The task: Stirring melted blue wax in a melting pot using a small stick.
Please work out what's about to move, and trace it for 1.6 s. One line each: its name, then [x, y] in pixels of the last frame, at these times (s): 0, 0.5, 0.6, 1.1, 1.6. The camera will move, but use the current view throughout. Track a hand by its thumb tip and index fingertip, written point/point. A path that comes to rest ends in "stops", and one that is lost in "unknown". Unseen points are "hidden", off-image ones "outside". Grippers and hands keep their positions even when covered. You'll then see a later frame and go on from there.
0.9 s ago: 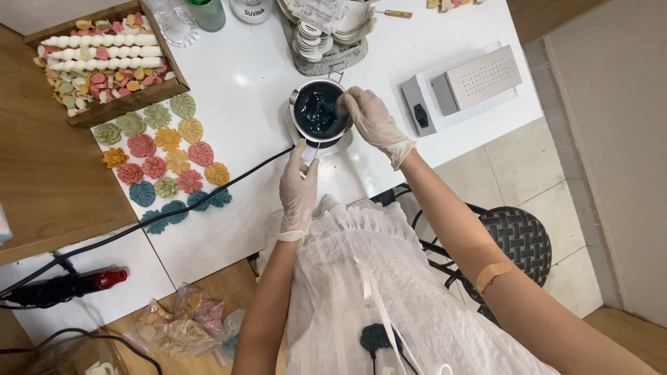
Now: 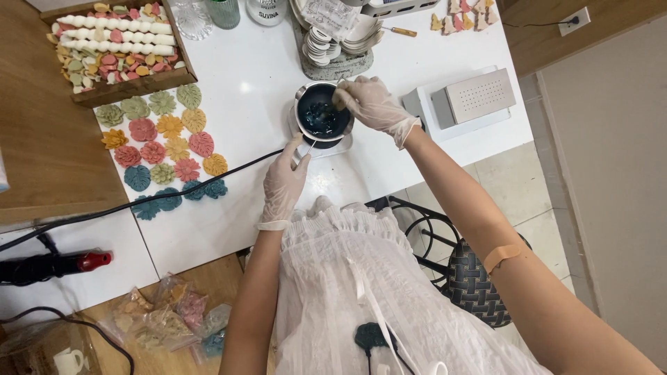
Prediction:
right hand: [340, 91]/[338, 98] [345, 96]/[352, 99] [342, 100]/[348, 108] [340, 100]/[342, 105] [345, 99]/[345, 101]

